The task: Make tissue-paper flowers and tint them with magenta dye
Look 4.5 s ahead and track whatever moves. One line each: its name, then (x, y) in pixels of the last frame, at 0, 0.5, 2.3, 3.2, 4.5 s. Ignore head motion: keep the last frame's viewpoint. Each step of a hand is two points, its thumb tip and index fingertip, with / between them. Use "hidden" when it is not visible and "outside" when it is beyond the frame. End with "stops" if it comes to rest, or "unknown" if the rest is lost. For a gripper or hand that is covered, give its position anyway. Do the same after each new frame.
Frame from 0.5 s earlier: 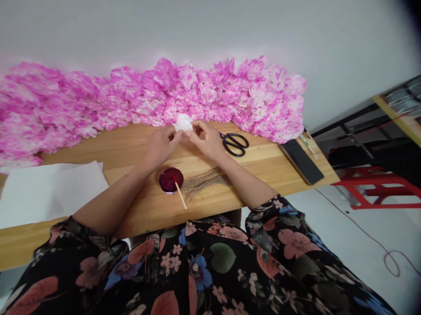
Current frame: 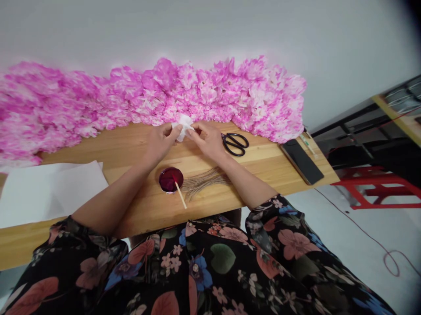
white tissue-paper flower: (184, 126) (187, 127) (175, 129) (169, 129) (181, 130)
left hand: (184, 127)/(178, 137) (188, 135)/(173, 144) (169, 130)/(170, 140) (164, 129)/(163, 135) (177, 134)/(179, 139)

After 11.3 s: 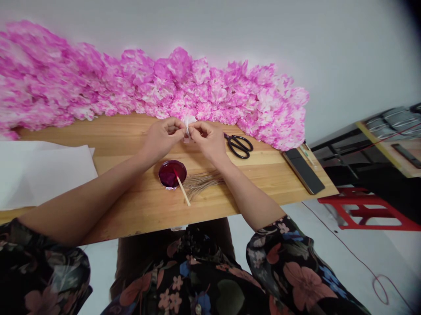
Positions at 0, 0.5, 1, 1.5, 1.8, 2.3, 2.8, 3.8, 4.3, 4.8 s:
left hand: (186, 132)/(184, 133) (187, 129)/(184, 131) (185, 131)/(184, 133) (186, 131)/(184, 133) (185, 131)/(184, 132) (185, 130)/(184, 132) (185, 129)/(184, 131) (180, 117)/(176, 123) (188, 127)/(183, 130) (180, 125)/(176, 127)
right hand: (188, 128)/(186, 134) (186, 128)/(185, 131) (188, 130)/(187, 134) (188, 130)/(187, 135) (188, 129)/(188, 135) (189, 129)/(189, 134) (187, 129)/(188, 135) (194, 116)/(195, 124) (186, 124)/(188, 126) (192, 118)/(193, 123)

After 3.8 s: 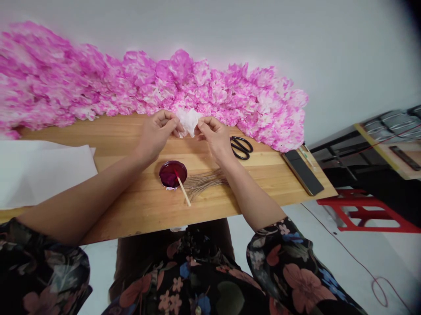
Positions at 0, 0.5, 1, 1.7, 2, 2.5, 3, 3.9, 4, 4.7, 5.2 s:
left hand: (180, 118)/(177, 123) (188, 127)/(184, 130) (181, 125)/(176, 128) (190, 130)/(185, 132) (184, 129)/(181, 128) (184, 129)/(181, 130) (181, 124)/(178, 128) (186, 131)/(184, 137) (183, 130)/(181, 134) (184, 132)/(184, 137) (188, 126)/(184, 137)
right hand: (194, 116)/(196, 125) (186, 125)/(189, 127) (193, 119)/(193, 124) (186, 128)/(187, 129) (188, 128)/(187, 132) (187, 124)/(192, 128) (199, 114)/(198, 125) (190, 119)/(195, 130) (192, 117)/(196, 128) (194, 116)/(194, 126) (184, 126)/(193, 135)

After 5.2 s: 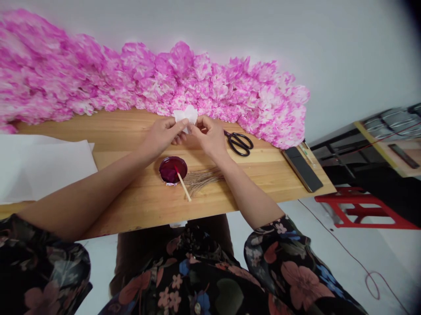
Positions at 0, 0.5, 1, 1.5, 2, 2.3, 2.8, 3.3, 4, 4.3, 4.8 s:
white tissue-paper flower: (186, 117) (187, 119) (199, 115) (199, 114) (191, 124) (190, 126) (193, 123) (191, 125) stops
left hand: (189, 121)/(184, 133) (185, 122)/(182, 131) (185, 123)/(183, 131) (177, 109)/(176, 122) (185, 125)/(183, 114) (183, 124)/(181, 123) (182, 118)/(178, 123) (185, 124)/(183, 127) (185, 128)/(185, 133) (187, 132)/(186, 133) (182, 129)/(188, 123)
right hand: (184, 121)/(194, 131) (190, 113)/(194, 122) (202, 108)/(203, 118) (198, 116)/(202, 118) (188, 124)/(194, 126) (187, 121)/(190, 126) (194, 113)/(194, 123) stops

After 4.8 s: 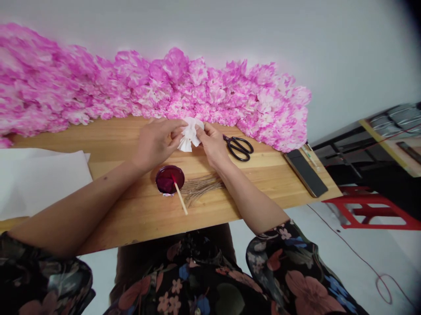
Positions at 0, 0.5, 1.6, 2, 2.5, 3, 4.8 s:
white tissue-paper flower: (191, 133) (190, 132) (189, 134) (190, 134) (188, 134) (189, 132) (184, 124)
left hand: (179, 136)/(185, 130) (186, 136)/(181, 136) (186, 136)/(185, 134) (185, 137)/(184, 133) (183, 135)/(179, 140) (184, 133)/(177, 144) (178, 128)/(172, 142)
right hand: (190, 120)/(192, 131) (191, 122)/(193, 133) (188, 123)/(191, 133) (187, 123)/(192, 135) (187, 122)/(191, 133) (190, 119)/(194, 132) (205, 112)/(199, 119)

